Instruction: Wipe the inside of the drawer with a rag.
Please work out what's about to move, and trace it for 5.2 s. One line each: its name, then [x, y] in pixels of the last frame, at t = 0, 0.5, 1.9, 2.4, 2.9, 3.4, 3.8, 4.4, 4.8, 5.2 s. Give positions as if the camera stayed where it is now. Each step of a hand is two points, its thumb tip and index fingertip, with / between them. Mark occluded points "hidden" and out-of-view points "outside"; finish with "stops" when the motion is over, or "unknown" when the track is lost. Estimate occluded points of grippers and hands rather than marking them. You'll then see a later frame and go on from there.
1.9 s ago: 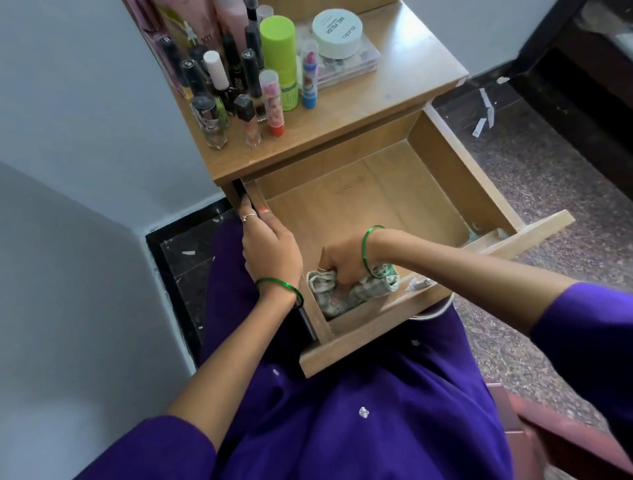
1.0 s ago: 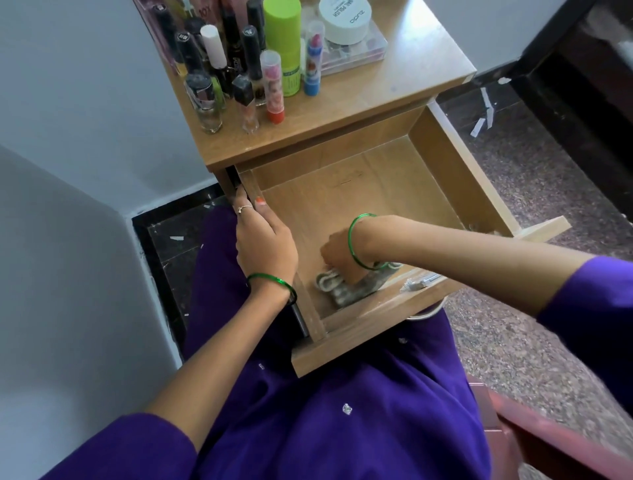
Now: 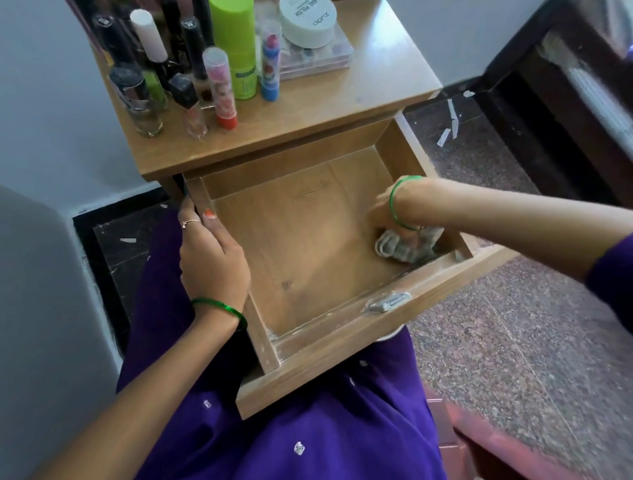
green checked rag: [408, 246] [300, 287] [436, 246] [430, 258] [423, 270] [429, 262] [433, 255] [413, 190] [416, 189] [422, 240]
right hand: [411, 243]/[398, 234] [286, 283]/[265, 267] [425, 238]/[414, 244] [378, 155]/[374, 157] [413, 215]/[400, 211] [384, 171]/[382, 162] [419, 218]/[403, 199] [375, 188]/[373, 189] [370, 154]/[369, 150] [397, 208]/[399, 189]

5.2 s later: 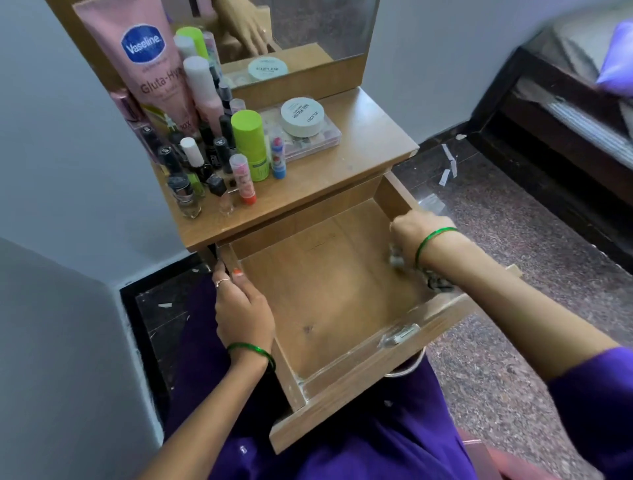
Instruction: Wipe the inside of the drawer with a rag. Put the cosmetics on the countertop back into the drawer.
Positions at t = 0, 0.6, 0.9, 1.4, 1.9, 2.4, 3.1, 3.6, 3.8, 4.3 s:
green checked rag: [425, 274] [256, 267] [279, 323] [440, 288] [422, 225] [349, 91] [342, 93] [337, 93] [334, 93] [349, 97]
left hand: [235, 274]/[220, 259] [228, 273]/[218, 258] [227, 274]/[218, 259] [227, 274]/[218, 260] [248, 272]/[222, 261] [244, 271]/[222, 259] [243, 270]/[229, 266] [243, 270]/[231, 267] [243, 269]/[230, 265] [243, 270]/[239, 273]
right hand: [397, 248]/[396, 231] [267, 263]/[273, 258] [287, 312]/[285, 304] [407, 284]/[398, 279] [422, 199]/[424, 206] [341, 115]/[353, 117] [354, 130]/[349, 108] [352, 130]/[348, 104] [345, 121]/[345, 94] [301, 141]/[290, 90]

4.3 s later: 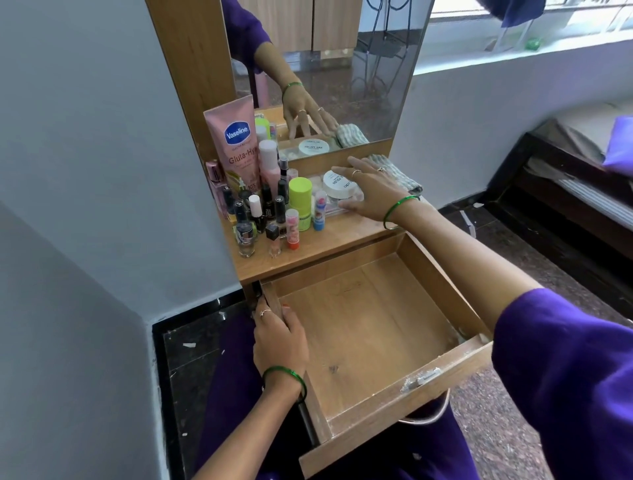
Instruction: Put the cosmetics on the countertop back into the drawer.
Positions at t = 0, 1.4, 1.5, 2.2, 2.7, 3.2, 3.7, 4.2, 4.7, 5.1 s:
round white jar: [338, 183] [350, 171] [365, 175] [294, 303] stops
clear plastic box: [334, 201] [334, 201] [334, 201] [334, 201] [334, 201] [334, 201] [335, 188] [337, 184] [395, 181] [377, 310]
left hand: [282, 306]/[277, 309] [283, 306]/[273, 303] [283, 306]/[273, 303] [272, 304]/[268, 297] stops
right hand: [339, 202]/[334, 164] [342, 182]/[350, 161] [353, 187]/[365, 167] [287, 317]/[301, 291] [301, 317]/[306, 299] [367, 204]/[361, 207] [353, 189]/[348, 197] [364, 180]/[357, 188] [433, 182]/[423, 192] [410, 286]/[406, 302]

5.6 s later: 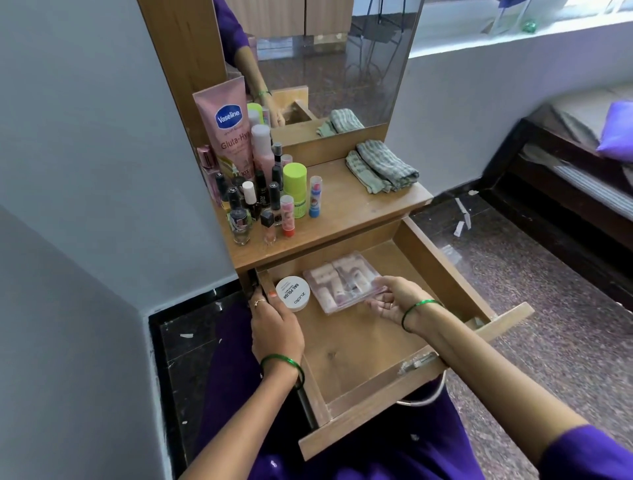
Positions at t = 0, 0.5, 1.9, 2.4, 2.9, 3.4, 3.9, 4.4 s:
lime green bottle: [295, 189] [295, 189] [296, 189] [341, 224] [320, 347] [315, 348] [312, 345] [308, 335]
right hand: [372, 284]/[373, 289] [361, 300]/[369, 292] [292, 187]/[279, 165] [343, 208]/[347, 178] [300, 328]/[316, 321] [301, 347]/[300, 331] [325, 368]/[300, 306] [324, 323]/[314, 297]

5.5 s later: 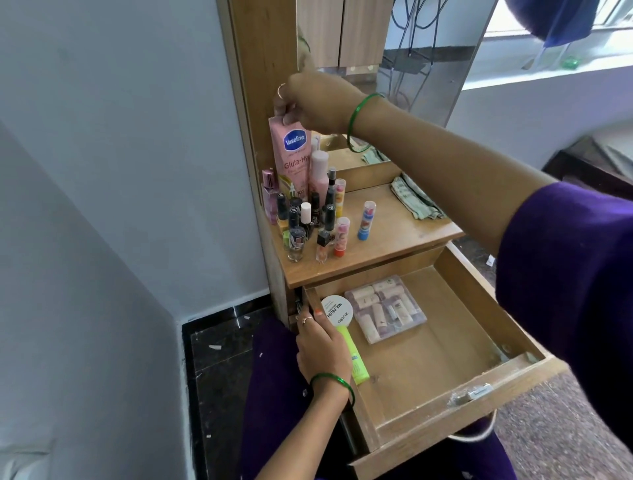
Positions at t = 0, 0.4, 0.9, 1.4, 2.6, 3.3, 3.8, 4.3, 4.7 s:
pink Vaseline tube: [293, 155] [308, 99] [477, 168] [490, 306] [474, 313] [477, 308] [488, 324] stops
blue lip balm stick: [366, 221] [366, 221] [366, 221] [366, 221] [366, 221] [366, 221] [366, 221] [362, 219] [350, 227]
right hand: [295, 106]/[287, 109] [316, 27]/[308, 27] [550, 136]/[541, 124] [517, 313]/[515, 310] [462, 323]/[438, 296] [452, 329]/[435, 284] [444, 298]/[448, 282] [355, 224]/[363, 206] [370, 225]/[371, 217]

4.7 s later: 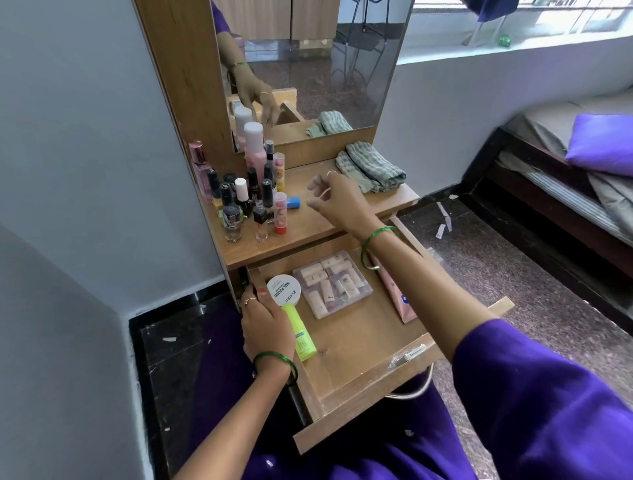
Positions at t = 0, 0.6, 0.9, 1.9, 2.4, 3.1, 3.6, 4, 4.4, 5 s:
blue lip balm stick: [291, 203] [322, 208] [387, 219] [356, 244] stops
pink and red lip balm stick: [280, 213] [280, 213] [280, 213] [280, 213] [280, 213] [282, 210] [390, 246] [372, 244] [368, 246] [367, 246]
right hand: [310, 200]/[311, 192] [331, 212]/[326, 201] [390, 230]/[383, 224] [358, 245]/[364, 250] [374, 235]/[374, 229] [278, 224]/[286, 221] [388, 247]/[395, 255] [371, 244]/[375, 252] [366, 245]/[370, 247] [372, 256]/[376, 245]

